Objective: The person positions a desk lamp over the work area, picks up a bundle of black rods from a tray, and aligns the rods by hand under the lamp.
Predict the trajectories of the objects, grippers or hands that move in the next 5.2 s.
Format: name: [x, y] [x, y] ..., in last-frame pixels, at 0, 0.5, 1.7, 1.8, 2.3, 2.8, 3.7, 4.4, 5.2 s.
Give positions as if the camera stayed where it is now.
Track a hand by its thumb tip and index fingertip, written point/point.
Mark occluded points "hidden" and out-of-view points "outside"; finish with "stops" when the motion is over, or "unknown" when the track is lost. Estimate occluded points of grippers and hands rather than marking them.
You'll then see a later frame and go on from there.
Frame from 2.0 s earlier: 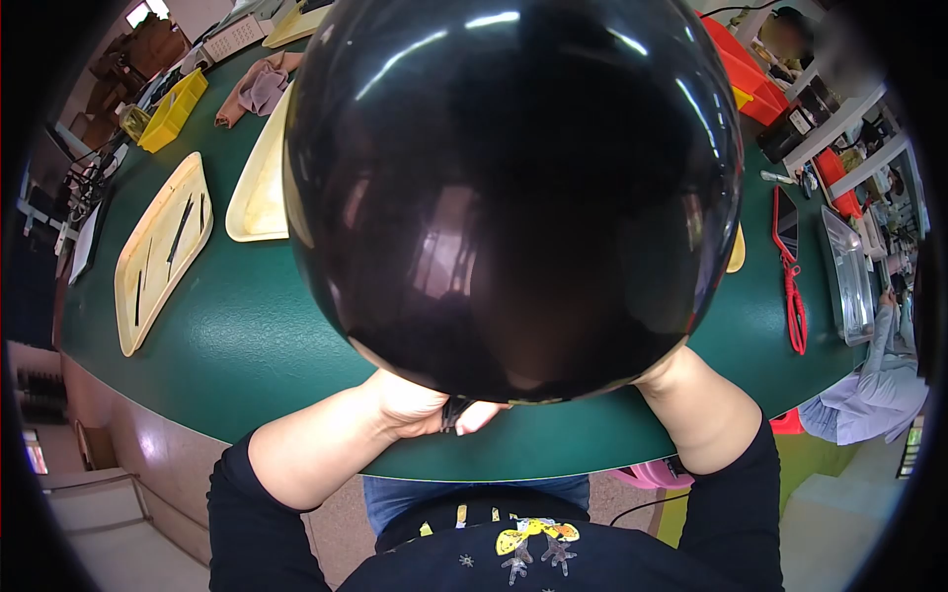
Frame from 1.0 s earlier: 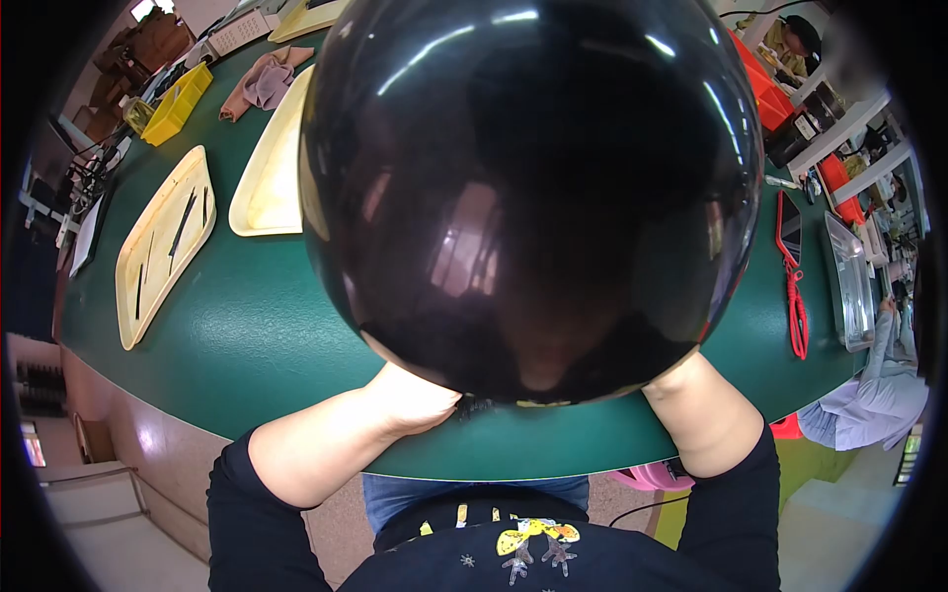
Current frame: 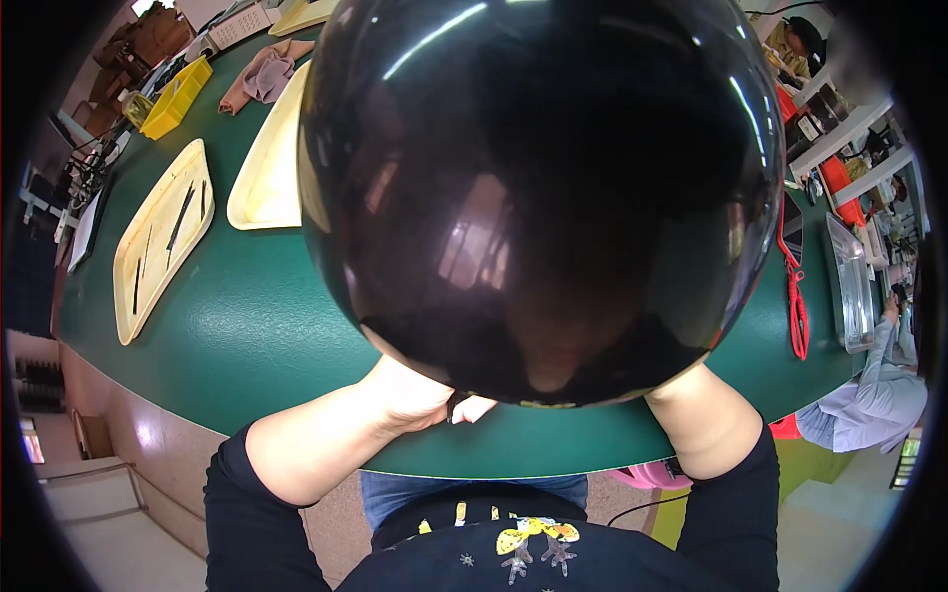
bundle of black rods: [455, 404] [451, 403] hidden hidden hidden [453, 404] hidden [464, 379] [464, 379]
left hand: [501, 351]/[523, 338] [492, 343]/[517, 333] [485, 366]/[510, 321] [487, 363]/[511, 322] [493, 352]/[515, 325] [495, 337]/[523, 329] [494, 362]/[508, 340] [496, 361]/[508, 340] [497, 335]/[514, 318]
right hand: [547, 339]/[519, 298] [572, 276]/[545, 268] [566, 281]/[544, 250] [570, 297]/[558, 267] [564, 317]/[532, 290] [579, 278]/[556, 256] [541, 303]/[526, 303] [558, 314]/[551, 265] [542, 303]/[580, 239]

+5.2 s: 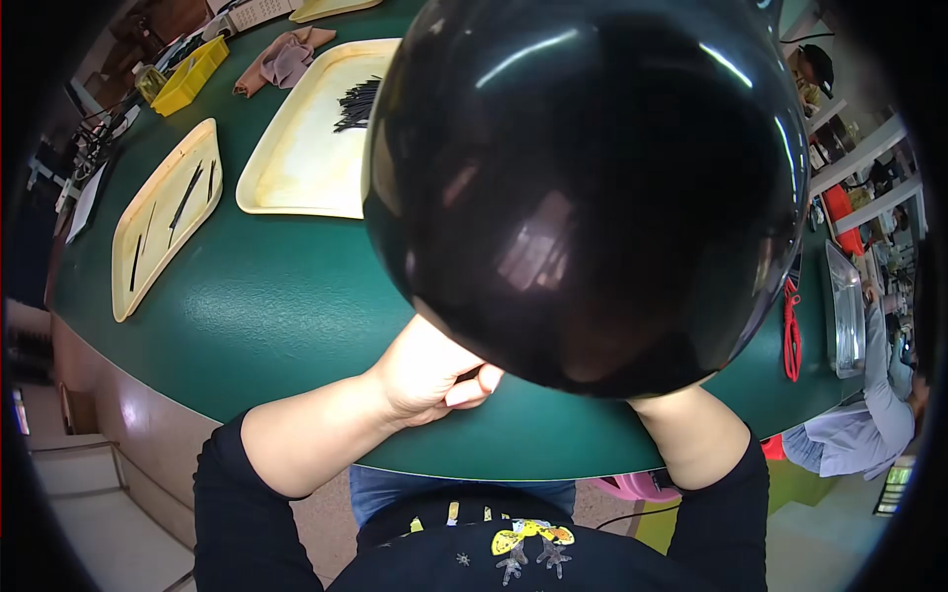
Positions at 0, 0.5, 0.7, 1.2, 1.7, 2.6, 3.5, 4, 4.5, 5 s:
bundle of black rods: [471, 379] [471, 380] [471, 380] [467, 384] [480, 293] hidden hidden hidden hidden hidden
left hand: [508, 337]/[525, 322] [499, 332]/[513, 312] [499, 331]/[516, 319] [502, 335]/[521, 316] [521, 327]/[514, 355] [513, 349]/[526, 347] [453, 344]/[474, 350] [528, 333]/[527, 356] [535, 333]/[527, 357] [529, 326]/[526, 343]
right hand: [551, 309]/[593, 249] [565, 335]/[559, 273] [552, 342]/[589, 250] [574, 335]/[587, 240] [588, 305]/[544, 280] [549, 316]/[564, 225] [552, 330]/[576, 247] [569, 295]/[591, 231] [566, 325]/[583, 285] [570, 354]/[564, 261]

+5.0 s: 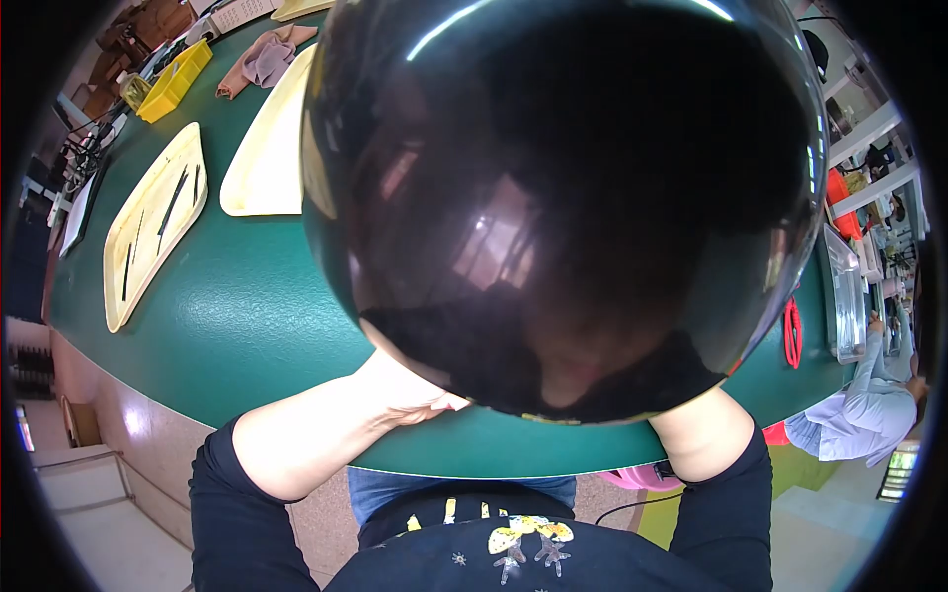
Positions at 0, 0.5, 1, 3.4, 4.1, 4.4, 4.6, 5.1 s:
right hand: [561, 348]/[553, 251] [560, 305]/[559, 260] [546, 344]/[543, 273] [555, 322]/[565, 248] [565, 304]/[592, 233] [559, 329]/[576, 247] [547, 337]/[567, 252] [570, 347]/[568, 228]

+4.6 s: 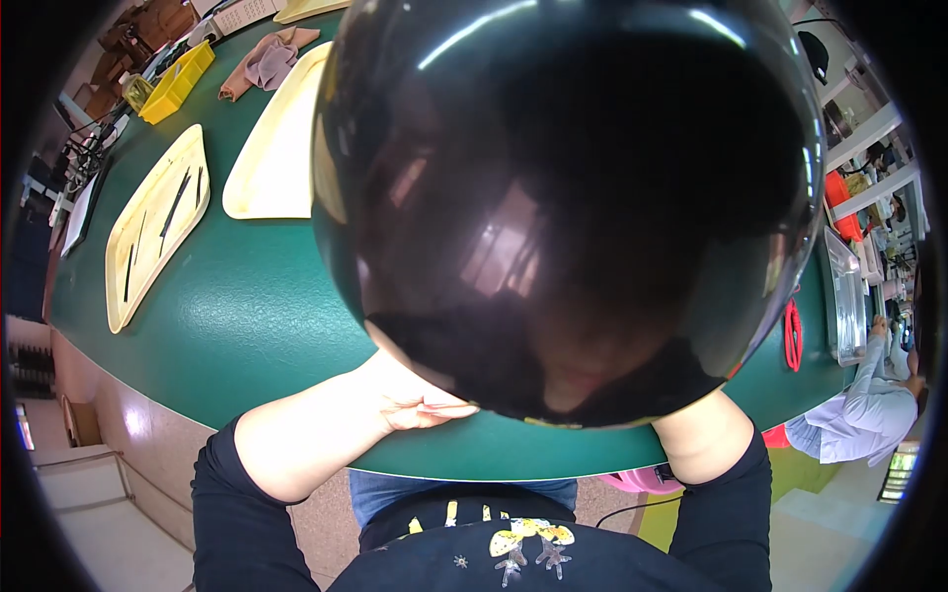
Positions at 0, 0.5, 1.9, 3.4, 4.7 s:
bundle of black rods: hidden hidden [477, 412] [486, 385] hidden
left hand: [485, 331]/[508, 348] [490, 330]/[512, 350] [502, 331]/[518, 351] [540, 382]/[531, 401] [489, 343]/[501, 359]
right hand: [547, 340]/[568, 256] [570, 350]/[569, 232] [526, 328]/[515, 287] [642, 219]/[641, 167] [567, 314]/[574, 307]

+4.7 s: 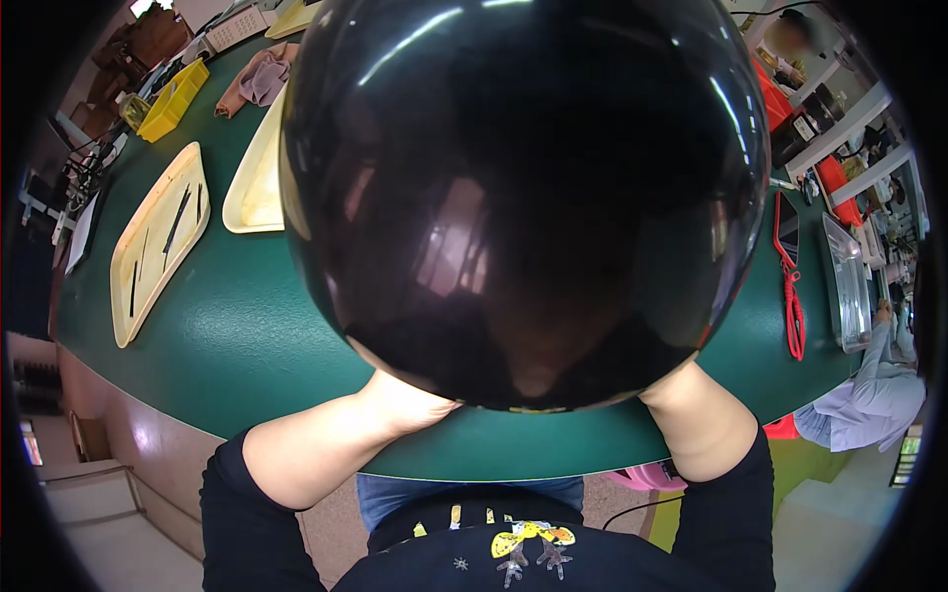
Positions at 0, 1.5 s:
left hand: [485, 345]/[499, 360] [507, 318]/[499, 324]

